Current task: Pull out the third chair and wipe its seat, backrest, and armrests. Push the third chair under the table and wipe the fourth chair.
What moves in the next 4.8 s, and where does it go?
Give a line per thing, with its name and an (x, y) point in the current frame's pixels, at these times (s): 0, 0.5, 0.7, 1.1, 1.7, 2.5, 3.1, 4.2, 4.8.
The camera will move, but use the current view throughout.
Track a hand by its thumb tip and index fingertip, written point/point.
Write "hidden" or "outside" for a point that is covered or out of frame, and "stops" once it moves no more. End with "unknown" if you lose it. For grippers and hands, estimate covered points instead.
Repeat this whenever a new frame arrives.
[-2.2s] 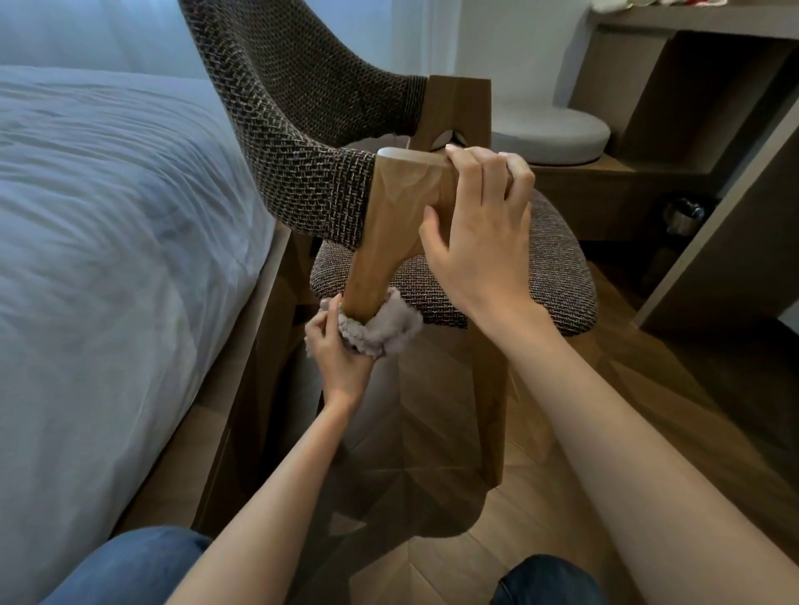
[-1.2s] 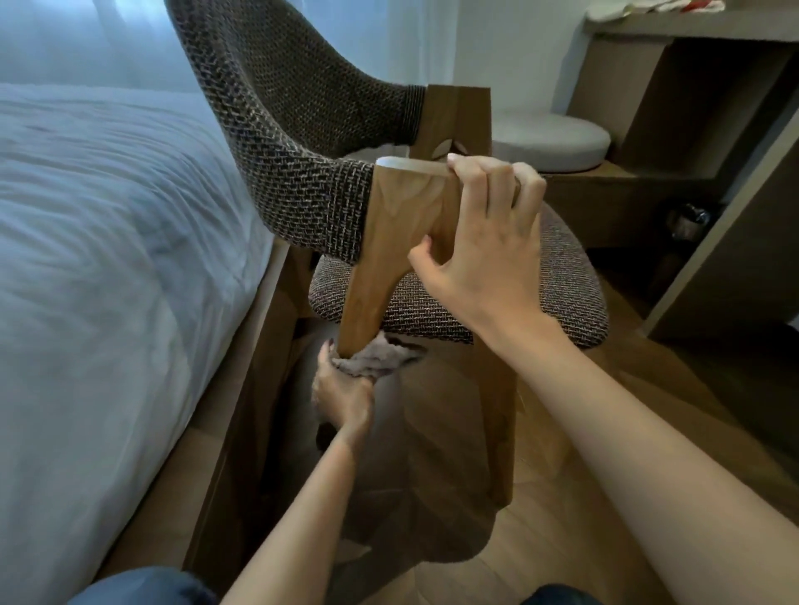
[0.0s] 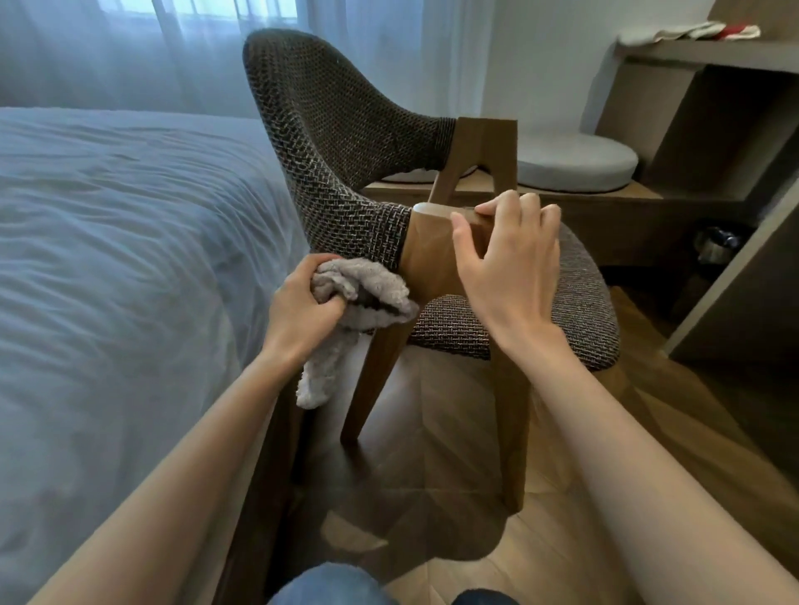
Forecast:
brown woven chair with wooden legs: (424, 250) (427, 227) (427, 227) (427, 227) (427, 227) (461, 202) (636, 164) (612, 124) (517, 92)
light gray cleaning cloth: (353, 299) (316, 234) (240, 87) outside (181, 36) (278, 50) (527, 108) (476, 90) (453, 129)
left hand: (337, 296)/(345, 260) (291, 219)/(302, 199) (218, 51)/(219, 65) outside (235, 3)/(249, 30) (333, 28)/(345, 46) (587, 48)/(538, 105) (540, 52)/(517, 106) (493, 76)/(514, 86)
right hand: (462, 215)/(485, 216) (410, 150)/(416, 169) (405, 17)/(400, 29) outside (251, 19)/(287, 41) (320, 67)/(368, 66) (599, 81)/(624, 80) (528, 25)/(566, 86) (501, 38)/(553, 66)

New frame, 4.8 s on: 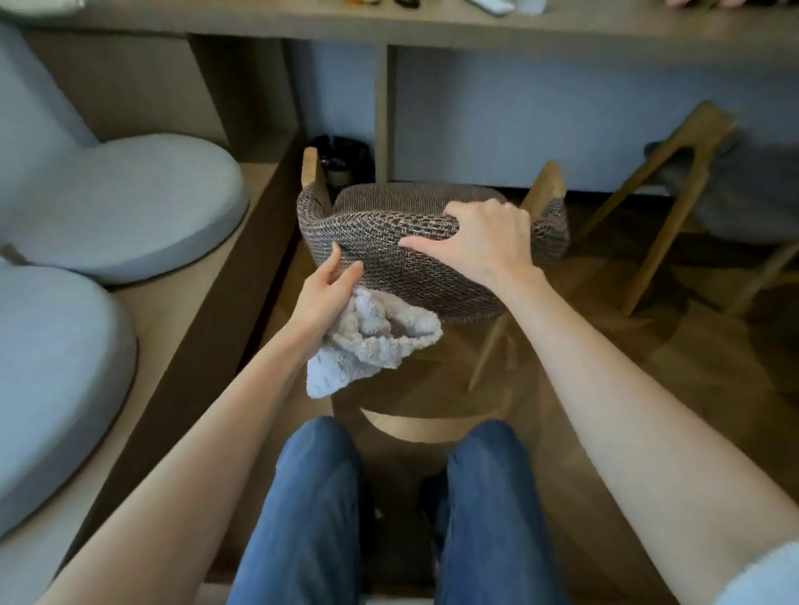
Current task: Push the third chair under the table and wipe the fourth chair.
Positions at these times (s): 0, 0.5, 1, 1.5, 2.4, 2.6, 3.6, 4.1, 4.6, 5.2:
brown woven chair with wooden legs: (406, 256) (405, 302) stops
light gray cleaning cloth: (368, 334) (358, 380) (395, 403) (421, 463) (412, 418) (409, 431) (399, 449) (408, 447) (401, 429) (381, 424)
left hand: (360, 261)/(336, 241) (356, 344)/(351, 291) (381, 435)/(358, 352) (388, 408)/(374, 405) (375, 386)/(374, 400) (395, 392)/(402, 402) (390, 398)/(398, 404) (383, 407)/(377, 368) (398, 432)/(410, 413) (366, 385)/(369, 375)
right hand: (399, 238)/(450, 223) (409, 334)/(416, 317) (452, 389)/(463, 334) (476, 376)/(460, 345) (434, 378)/(444, 404) (404, 394)/(407, 397) (403, 420)/(396, 407) (450, 411)/(453, 393) (480, 352)/(492, 330) (426, 415)/(452, 365)

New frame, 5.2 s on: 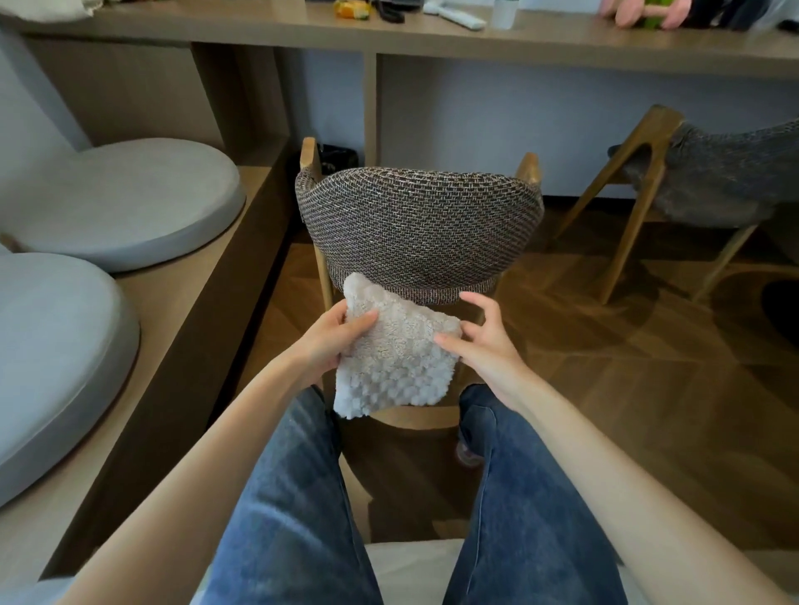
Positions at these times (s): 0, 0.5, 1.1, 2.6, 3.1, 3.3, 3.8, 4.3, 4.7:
brown woven chair with wooden legs: (418, 227) (418, 227) (418, 227) (384, 208) (411, 197) (430, 196) (460, 196) (462, 222) (485, 193)
light gray cleaning cloth: (393, 352) (393, 360) (406, 354) (445, 209) (430, 268) (449, 250) (466, 262) (511, 197) (500, 231)
left hand: (380, 312)/(380, 309) (373, 324)/(366, 282) (374, 346)/(378, 325) (378, 171)/(386, 160) (391, 168)/(399, 161) (415, 172)/(418, 163) (451, 171)/(453, 165) (465, 170)/(468, 168) (467, 162)/(465, 174)
right hand: (434, 341)/(455, 298) (418, 351)/(434, 324) (426, 347)/(426, 330) (453, 230)/(461, 208) (439, 286)/(434, 267) (458, 262)/(462, 246) (461, 264)/(468, 257) (504, 216)/(531, 188) (491, 232)/(515, 216)

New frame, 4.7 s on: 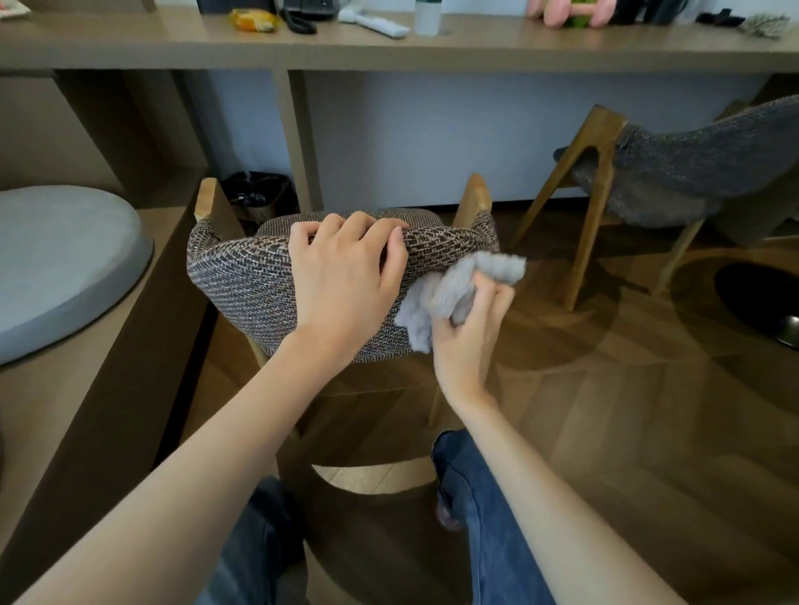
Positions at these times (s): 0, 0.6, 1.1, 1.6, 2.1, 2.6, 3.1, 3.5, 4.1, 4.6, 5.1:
brown woven chair with wooden legs: (418, 262) (389, 308) (389, 304) (353, 302) (320, 288) (316, 290) (316, 290) (316, 290) (336, 322) (309, 299) (303, 295)
light gray cleaning cloth: (449, 293) (476, 291) (477, 294) (453, 269) (398, 329) (358, 362) (291, 431) (260, 493) (230, 297) (256, 319) (255, 341)
left hand: (389, 222)/(393, 229) (433, 242)/(418, 217) (425, 251)/(415, 216) (341, 266)/(340, 219) (244, 274)/(245, 228) (227, 294)/(221, 238) (266, 447)/(250, 369) (261, 517)/(241, 449) (274, 311)/(232, 298) (275, 323)/(226, 306) (263, 340)/(220, 324)
right hand: (437, 296)/(465, 271) (469, 297)/(488, 271) (481, 288)/(498, 265) (443, 290)/(455, 260) (395, 335)/(403, 314) (346, 375)/(350, 350) (300, 475)/(312, 420) (295, 478)/(278, 447) (286, 243)/(280, 224) (292, 235)/(279, 227) (293, 236)/(281, 226)

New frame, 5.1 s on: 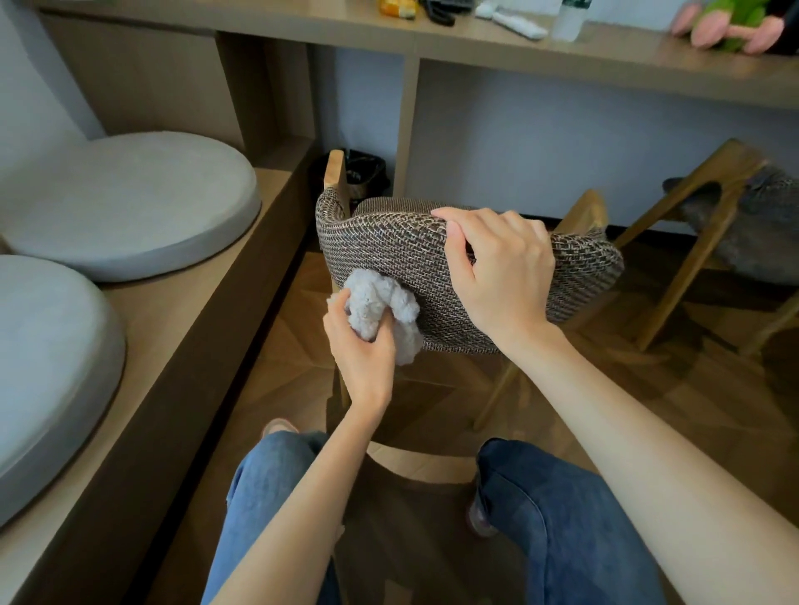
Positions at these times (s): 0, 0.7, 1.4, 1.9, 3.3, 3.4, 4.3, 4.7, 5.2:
brown woven chair with wooden legs: (437, 274) (431, 275) (419, 293) (419, 288) (427, 297) (430, 298) (509, 295) (574, 275) (570, 274)
light gray cleaning cloth: (381, 307) (366, 305) (339, 268) (321, 285) (356, 296) (356, 313) (456, 281) (537, 277) (449, 308)
left hand: (386, 307)/(356, 285) (383, 308)/(343, 282) (351, 278)/(323, 246) (323, 286)/(303, 267) (381, 304)/(352, 291) (376, 315)/(351, 309) (482, 290)/(453, 233) (558, 287)/(534, 231) (448, 333)/(440, 278)
right hand: (458, 218)/(441, 207) (456, 215)/(440, 206) (382, 202)/(400, 219) (380, 202)/(403, 223) (384, 201)/(408, 217) (380, 203)/(404, 216) (521, 243)/(563, 250) (631, 224)/(641, 221) (494, 283)/(482, 278)

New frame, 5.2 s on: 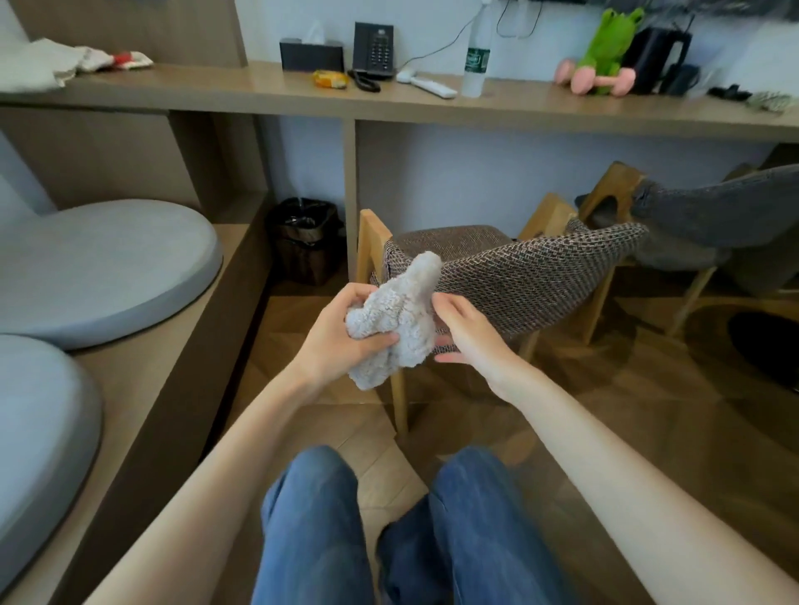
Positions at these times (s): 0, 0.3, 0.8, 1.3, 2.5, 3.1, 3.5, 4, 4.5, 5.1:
light gray cleaning cloth: (397, 319) (341, 292) (303, 215) (306, 172) (354, 254) (345, 241) (364, 258) (379, 320) (387, 372) (387, 384)
left hand: (398, 338)/(387, 297) (347, 319)/(342, 266) (283, 210)/(265, 199) (300, 158)/(302, 146) (351, 239)/(357, 236) (347, 219)/(353, 222) (370, 246)/(362, 252) (379, 312)/(380, 305) (383, 362)/(390, 354) (381, 376)/(390, 371)
right hand: (428, 296)/(421, 294) (359, 281)/(359, 270) (328, 194)/(331, 181) (321, 191)/(327, 163) (361, 263)/(372, 270) (359, 240)/(367, 241) (370, 256)/(375, 254) (393, 322)/(400, 317) (396, 374)/(401, 367) (394, 389)/(402, 385)

